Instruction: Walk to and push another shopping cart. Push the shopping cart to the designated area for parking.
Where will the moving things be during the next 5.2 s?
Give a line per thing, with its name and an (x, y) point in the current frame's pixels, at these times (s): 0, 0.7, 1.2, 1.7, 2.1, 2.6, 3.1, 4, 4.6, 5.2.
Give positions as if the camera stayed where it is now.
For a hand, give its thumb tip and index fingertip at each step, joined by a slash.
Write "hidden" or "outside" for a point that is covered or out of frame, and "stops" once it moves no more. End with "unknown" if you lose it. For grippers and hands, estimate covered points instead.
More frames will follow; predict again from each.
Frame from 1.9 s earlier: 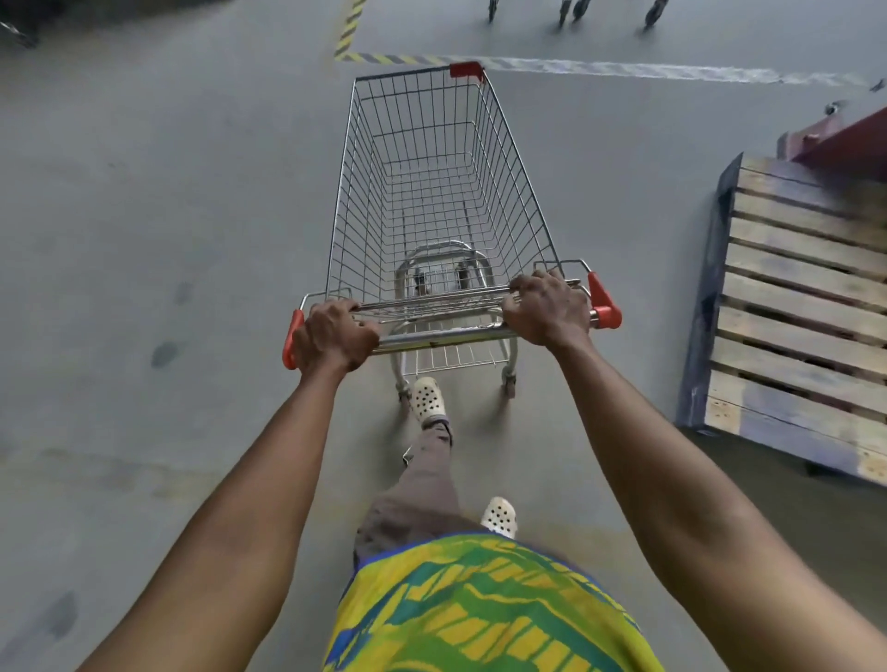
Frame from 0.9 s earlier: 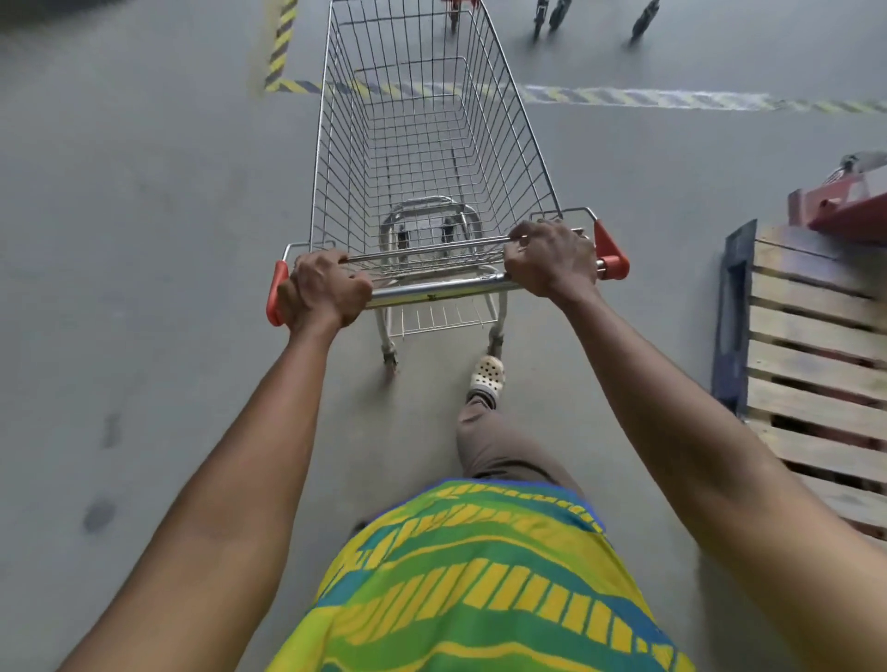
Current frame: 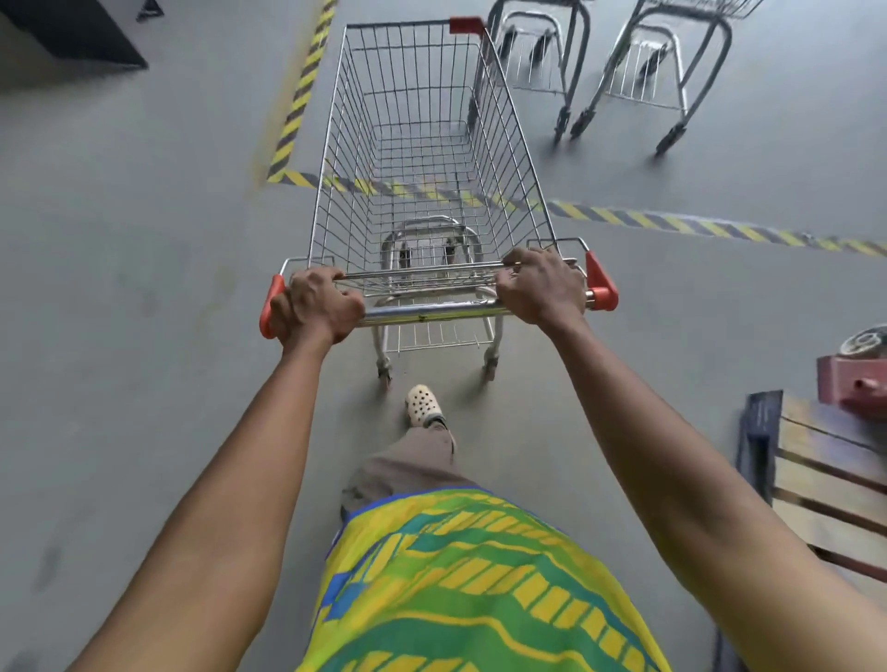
metal shopping cart with red corners: (427, 191) outside outside outside outside outside outside outside outside hidden
left hand: (347, 292)/(343, 275) (369, 89)/(365, 85) (367, 9)/(358, 18) outside outside outside outside outside (376, 71)/(399, 98) (429, 353)/(411, 359)
right hand: (505, 273)/(504, 264) (499, 80)/(498, 82) outside outside outside outside outside outside (368, 129)/(377, 142) (368, 363)/(372, 367)

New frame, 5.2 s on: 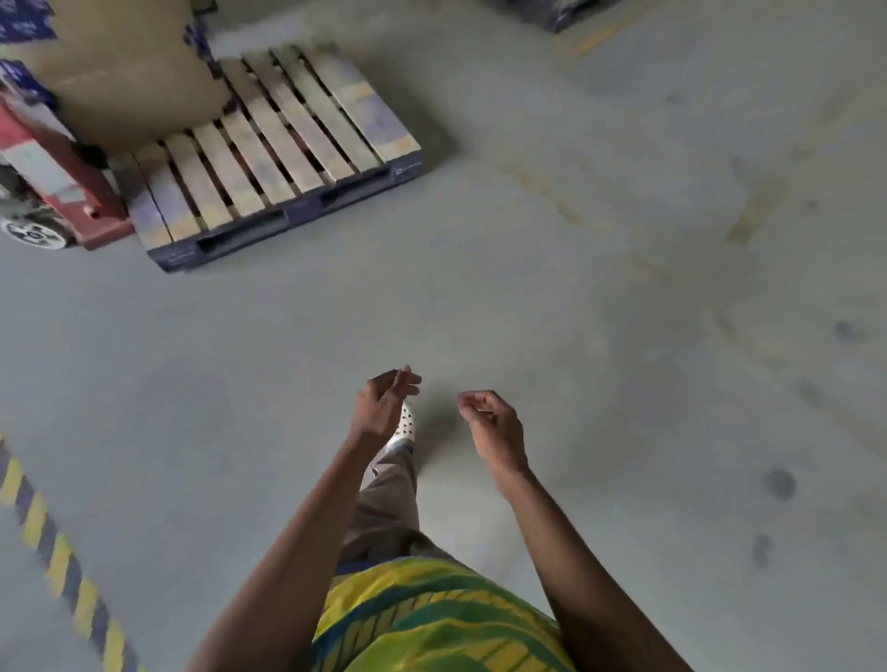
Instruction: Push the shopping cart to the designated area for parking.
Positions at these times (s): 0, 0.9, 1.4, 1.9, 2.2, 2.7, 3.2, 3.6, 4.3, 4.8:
left hand: (410, 366)/(423, 386) (567, 85)/(566, 112) (617, 21)/(619, 34) outside outside outside outside outside outside outside
right hand: (460, 405)/(458, 402) (600, 111)/(595, 108) (633, 13)/(628, 16) outside outside outside outside outside outside outside

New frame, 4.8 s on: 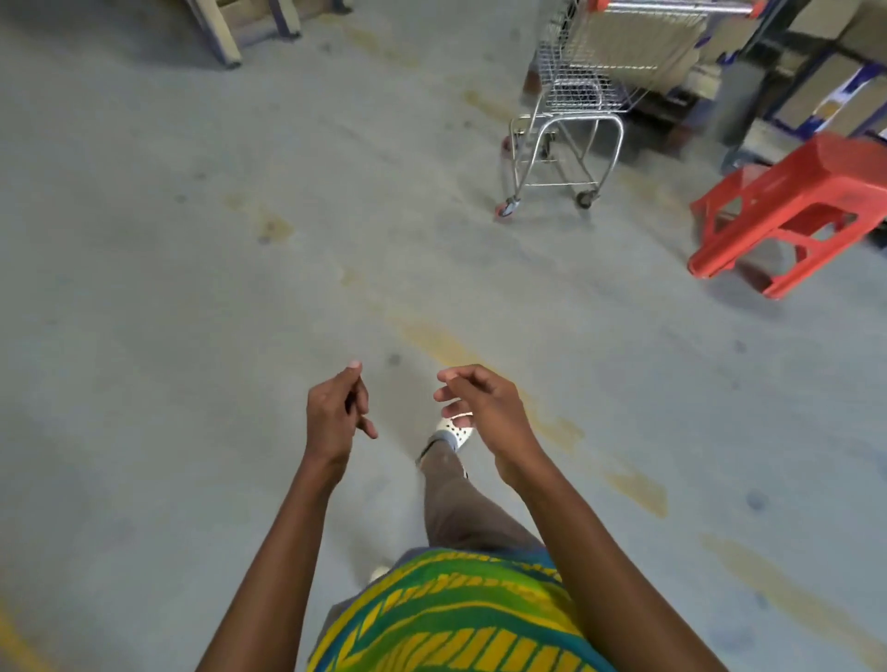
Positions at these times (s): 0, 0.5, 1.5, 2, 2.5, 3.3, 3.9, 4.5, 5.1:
metal shopping cart with red corners: (589, 76) (589, 76) (601, 40) (583, 71) (595, 63) (646, 132) (677, 211) (728, 262) (798, 312)
left hand: (356, 365)/(366, 408) (415, 159)/(419, 195) outside outside/(629, 18) outside outside (621, 9)/(606, 12) (670, 75)/(651, 80) (765, 121)/(739, 131)
right hand: (449, 378)/(442, 381) (484, 144)/(474, 149) (652, 10)/(644, 15) outside outside/(650, 14) outside/(575, 23) (600, 6)/(584, 43) (667, 105)/(641, 128) (761, 152)/(729, 180)

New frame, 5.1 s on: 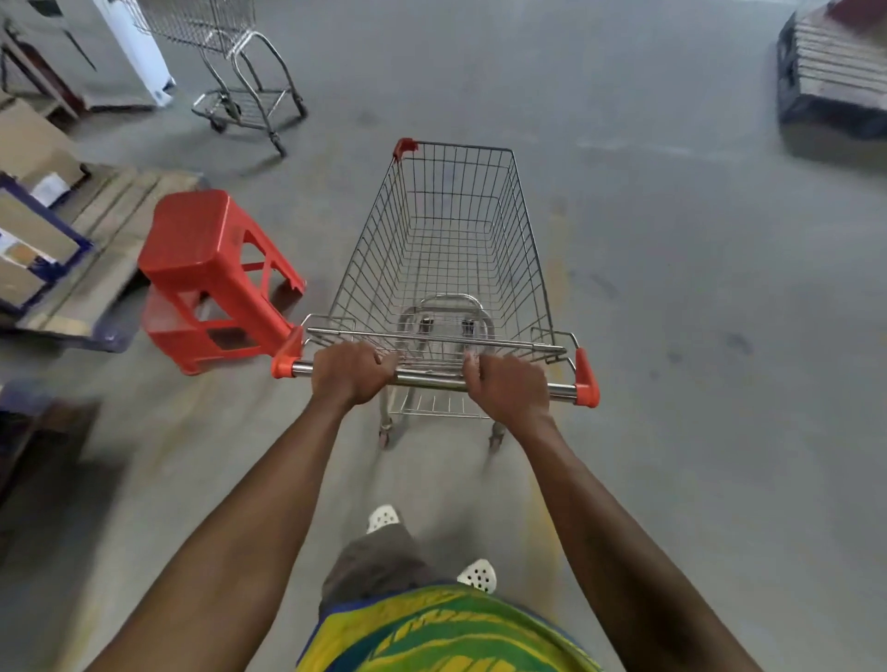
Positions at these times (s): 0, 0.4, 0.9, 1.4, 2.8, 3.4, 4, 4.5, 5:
metal shopping cart with red corners: (446, 277) (475, 198) (510, 98) (544, 31) outside outside outside outside outside
left hand: (397, 352)/(367, 374) (417, 266)/(393, 269) (469, 152)/(450, 163) (497, 64)/(488, 76) outside outside outside outside outside
right hand: (470, 351)/(489, 376) (486, 256)/(497, 292) (525, 151)/(530, 178) (545, 68)/(552, 93) outside outside outside outside outside

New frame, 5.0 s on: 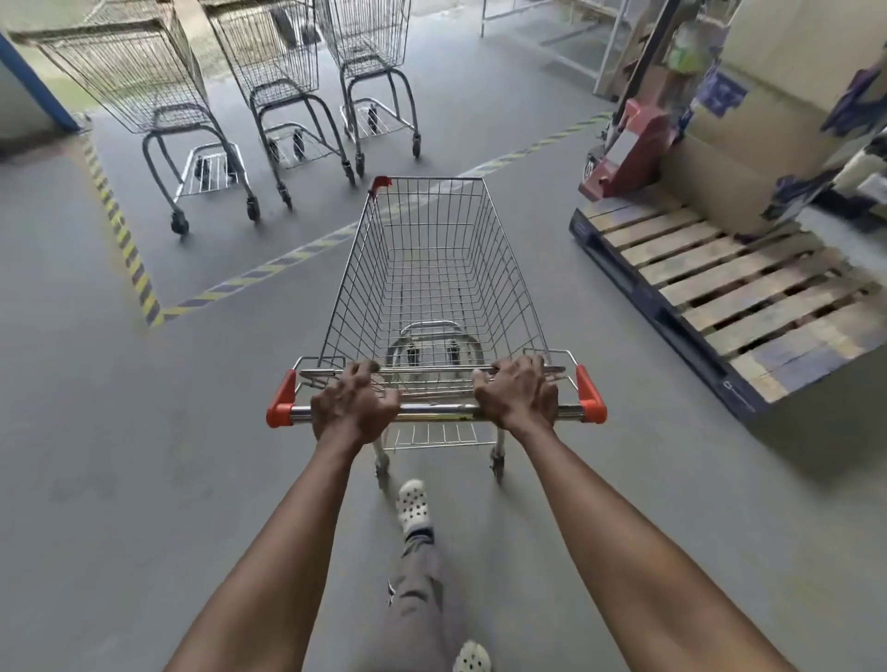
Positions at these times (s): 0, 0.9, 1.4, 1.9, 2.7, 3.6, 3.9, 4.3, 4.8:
metal shopping cart with red corners: (434, 308) (464, 200) (468, 179) (468, 180) (464, 153) (490, 98) (492, 80) (489, 58) (473, 48)
left hand: (393, 389)/(378, 366) (430, 167)/(423, 159) (441, 132)/(434, 128) (439, 132)/(432, 128) (420, 94)/(416, 89) (459, 26)/(454, 29) (476, 9)/(469, 13) outside outside
right hand: (480, 373)/(497, 372) (491, 174)/(501, 178) (497, 140)/(507, 143) (497, 137)/(504, 139) (469, 102)/(479, 108) (497, 37)/(502, 49) (513, 21)/(516, 29) outside/(520, 2) outside

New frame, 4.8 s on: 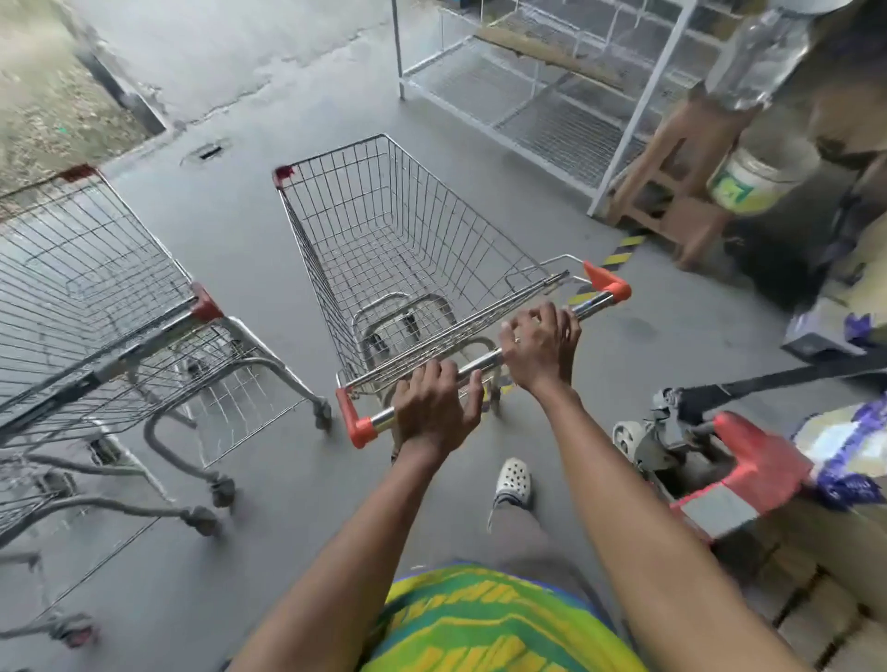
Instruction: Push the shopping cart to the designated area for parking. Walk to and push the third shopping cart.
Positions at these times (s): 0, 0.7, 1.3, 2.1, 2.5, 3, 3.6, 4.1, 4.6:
metal shopping cart with red corners: (395, 284) (341, 247) (300, 236) (275, 223) (275, 223) (275, 223) (275, 223) hidden hidden
left hand: (472, 377)/(449, 385) (460, 245)/(444, 255) (433, 199)/(411, 197) (423, 223)/(376, 191) (483, 331)/(436, 360) (505, 493)/(478, 567) outside outside unknown
right hand: (511, 326)/(513, 332) (451, 220)/(451, 223) (407, 166)/(412, 171) (406, 201)/(384, 184) (422, 298)/(398, 296) (427, 474)/(401, 485) outside unknown

